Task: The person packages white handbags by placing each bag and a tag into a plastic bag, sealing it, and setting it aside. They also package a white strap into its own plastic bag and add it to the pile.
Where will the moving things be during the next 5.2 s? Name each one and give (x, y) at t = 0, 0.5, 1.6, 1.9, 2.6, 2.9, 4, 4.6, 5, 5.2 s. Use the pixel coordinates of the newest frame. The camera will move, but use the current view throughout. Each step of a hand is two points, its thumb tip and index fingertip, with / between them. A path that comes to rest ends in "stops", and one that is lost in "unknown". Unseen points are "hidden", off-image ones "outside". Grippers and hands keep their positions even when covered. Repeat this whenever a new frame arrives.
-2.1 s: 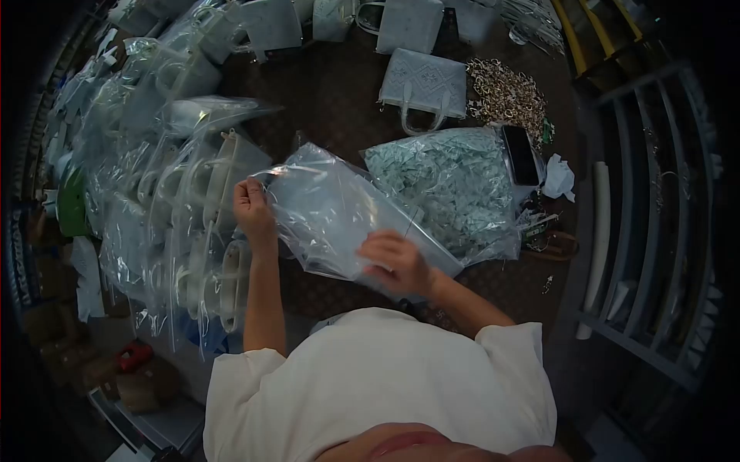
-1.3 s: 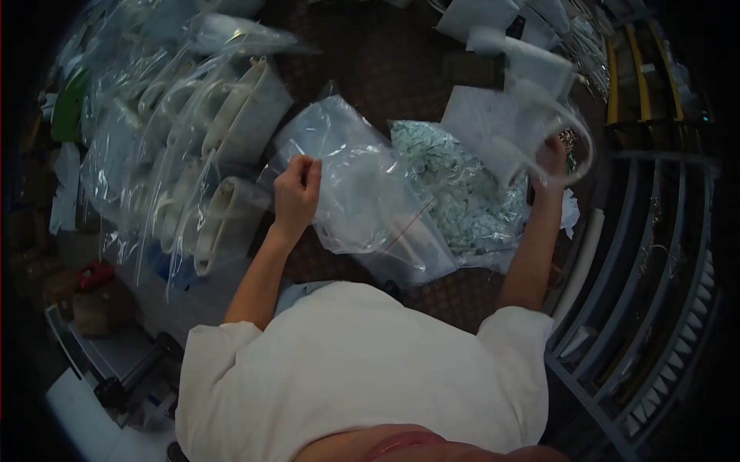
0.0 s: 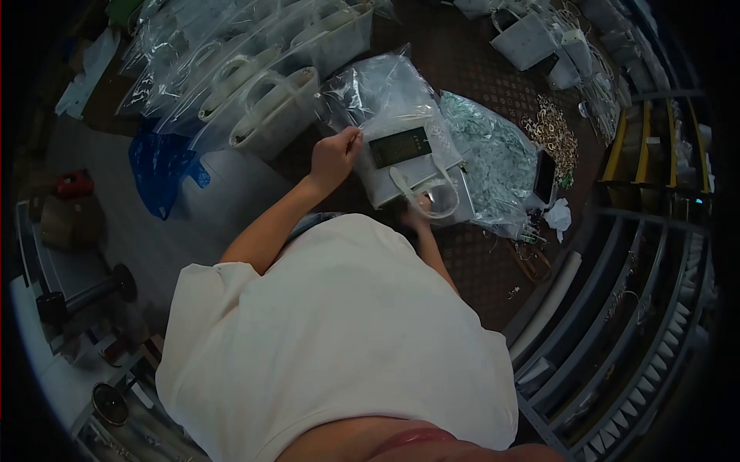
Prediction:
white handbag with dark tag: (405, 159) (391, 139) (350, 165) (352, 149) (338, 197) (329, 195) (309, 180) (317, 175) (345, 180) (338, 180)
clear plastic zip bag: (376, 110) (392, 115) (350, 162) (355, 149) (347, 186) (340, 193) (307, 179) (308, 175) (350, 181) (340, 180)
left hand: (356, 140)/(357, 131) (342, 151)/(346, 143) (295, 217)/(299, 212) (293, 178)/(293, 181) (290, 181)/(272, 171) (249, 202)/(252, 196) (400, 197)/(408, 184) (394, 186)/(400, 180) (290, 172)/(293, 164) (246, 173)/(248, 167)
right hand: (401, 209)/(404, 199) (369, 201)/(367, 190) (403, 216)/(402, 206) (427, 182)/(428, 175) (430, 176)/(430, 174) (436, 183)/(434, 178) (431, 193)/(434, 188) (431, 184)/(434, 182) (441, 173)/(444, 172) (441, 169)/(444, 169)

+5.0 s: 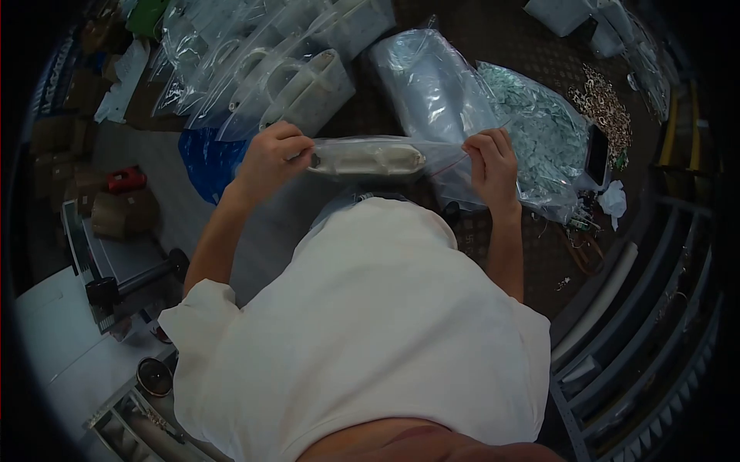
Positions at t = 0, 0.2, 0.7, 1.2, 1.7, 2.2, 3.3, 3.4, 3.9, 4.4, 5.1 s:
white handbag with dark tag: (367, 158) (362, 159) (366, 160) (346, 39) outside stops
clear plastic zip bag: (376, 159) (366, 158) (369, 159) (342, 35) outside stops
clear plastic zip bag: hidden hidden hidden (453, 129) (451, 120) (461, 134) (443, 95) (457, 96) (448, 95) (437, 101) (455, 108)
left hand: (308, 153)/(310, 146) (267, 158)/(268, 153) (296, 166)/(297, 130) (264, 35)/(274, 32) (309, 16)/(291, 3) (418, 117)/(425, 105) (369, 31)/(360, 14) (394, 27)/outside (456, 143)/(460, 129) (387, 46)/(385, 48) (415, 88)/(417, 98)
right hand: (469, 146)/(471, 145) (469, 142)/(471, 141) (474, 142)/(477, 143) (517, 163)/(512, 161) (477, 183)/(488, 176) (518, 164)/(519, 167) (508, 119)/(502, 123) (503, 121)/(498, 124) (460, 129)/(456, 137) (443, 138)/(447, 147) (457, 109)/(464, 90)

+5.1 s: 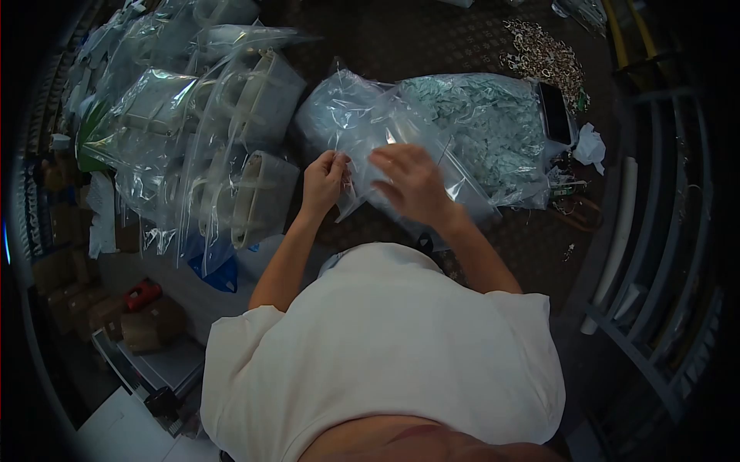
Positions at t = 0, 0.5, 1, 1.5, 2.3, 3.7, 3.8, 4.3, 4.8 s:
white handbag with dark tag: hidden hidden outside outside outside (460, 189) (455, 183) (448, 206) (393, 191)
clear plastic zip bag: (387, 156) (387, 133) (362, 116) (359, 120) (359, 120) (376, 158) (368, 165) (355, 170) (333, 162)
white handbag with looped handles: outside outside outside (469, 56) stops
white handbag with dark tag: hidden hidden hidden outside outside (496, 136) stops
left hand: (341, 157)/(349, 164) (330, 108)/(335, 119) (370, 137)/(370, 135) (371, 140)/(371, 137) (375, 142)/(375, 136) (337, 163)/(338, 166) (342, 170)/(342, 171) (343, 165)/(343, 158) (335, 171)/(343, 163)
right hand: (381, 174)/(378, 156) (424, 95)/(429, 70) outside outside outside (498, 245)/(501, 239) (473, 230)/(474, 225) (466, 243)/(469, 233) (413, 222)/(412, 218)

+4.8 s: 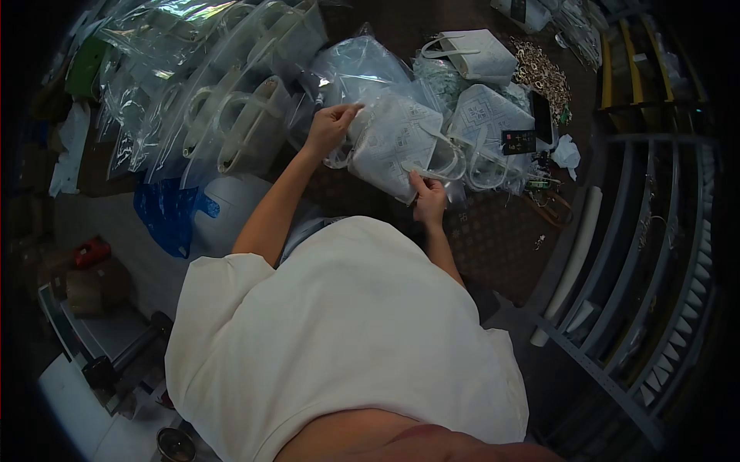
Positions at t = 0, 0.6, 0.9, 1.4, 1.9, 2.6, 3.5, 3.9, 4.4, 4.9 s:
white handbag with dark tag: (395, 144) (389, 124) (385, 122) (345, 136) (341, 168) (319, 172) (314, 161) (313, 163) (310, 169) (343, 165)
clear plastic zip bag: (353, 98) (352, 100) (364, 107) (349, 124) (341, 158) (316, 157) (313, 157) (308, 162) (303, 170) (267, 177)
left hand: (354, 106)/(360, 103) (335, 160)/(330, 148) (345, 143)/(351, 130) (298, 154)/(288, 150) (295, 217)/(297, 214) (228, 182)/(230, 193) (288, 227)/(289, 216) (234, 217)/(233, 212) (218, 217)/(216, 216) (360, 142)/(359, 124)
right hand: (413, 172)/(410, 171) (408, 140)/(403, 143) (364, 160)/(359, 162) (391, 120)/(392, 102) (399, 190)/(396, 182) (389, 111)/(381, 112) (332, 190)/(332, 185) (373, 117)/(374, 109) (373, 121)/(371, 116) (379, 126)/(379, 123)

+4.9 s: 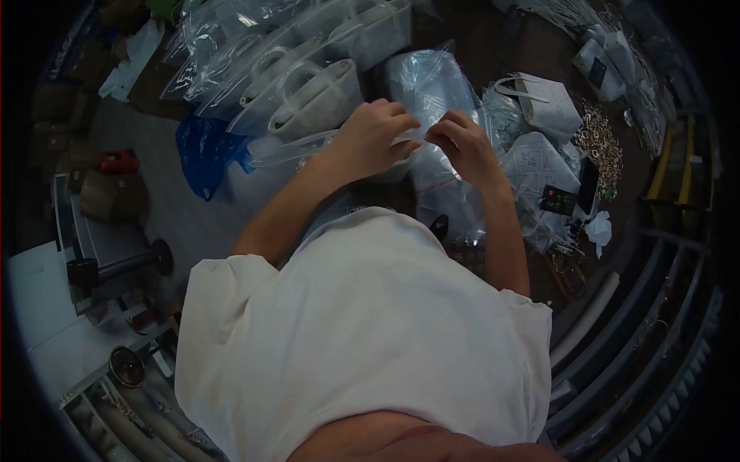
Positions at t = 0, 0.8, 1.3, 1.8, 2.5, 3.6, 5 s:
white handbag with dark tag: (387, 165) (372, 154) (375, 151) (382, 147) outside stops
clear plastic zip bag: (312, 150) (377, 149) (373, 141) (386, 124) outside stops
clear plastic zip bag: hidden hidden hidden hidden hidden (457, 162) (449, 114)
left hand: (411, 147)/(415, 129) (359, 137)/(361, 131) (222, 170)/(219, 160) (346, 108)/(350, 110) outside (446, 146)/(447, 144) (419, 94)/(424, 92)
right hand: (433, 138)/(434, 135) (447, 126)/(450, 126) (472, 117)/(473, 113) (495, 136)/(498, 117) outside (537, 280)/(558, 278) (472, 141)/(468, 138)

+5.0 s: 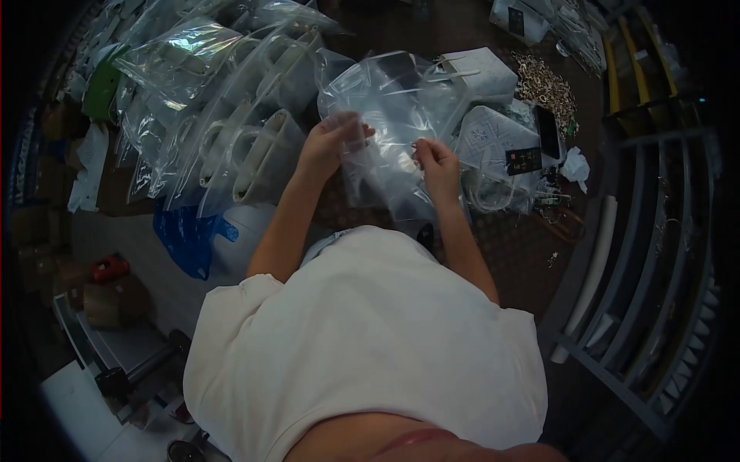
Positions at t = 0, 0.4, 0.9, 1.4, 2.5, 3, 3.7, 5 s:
white handbag with dark tag: (497, 144) (497, 144) (497, 144) (497, 144) (497, 144) (497, 144) (509, 165) (395, 144)
clear plastic zip bag: (387, 127) (374, 139) (379, 134) (395, 131) (404, 125) (401, 135) (397, 139) (358, 115)
left hand: (352, 120)/(357, 116) (311, 117)/(309, 107) (380, 150)/(383, 140) (392, 162)/(394, 156) (356, 112)/(358, 117) (350, 85)/(348, 88) (343, 66)/(339, 66) (349, 166)/(345, 165)
right hand: (418, 143)/(414, 141) (426, 151)/(418, 157) (413, 152)/(414, 161) (393, 153)/(395, 163) (388, 170)/(389, 146) (465, 175)/(460, 175) (500, 191)/(497, 203) (420, 163)/(420, 171)

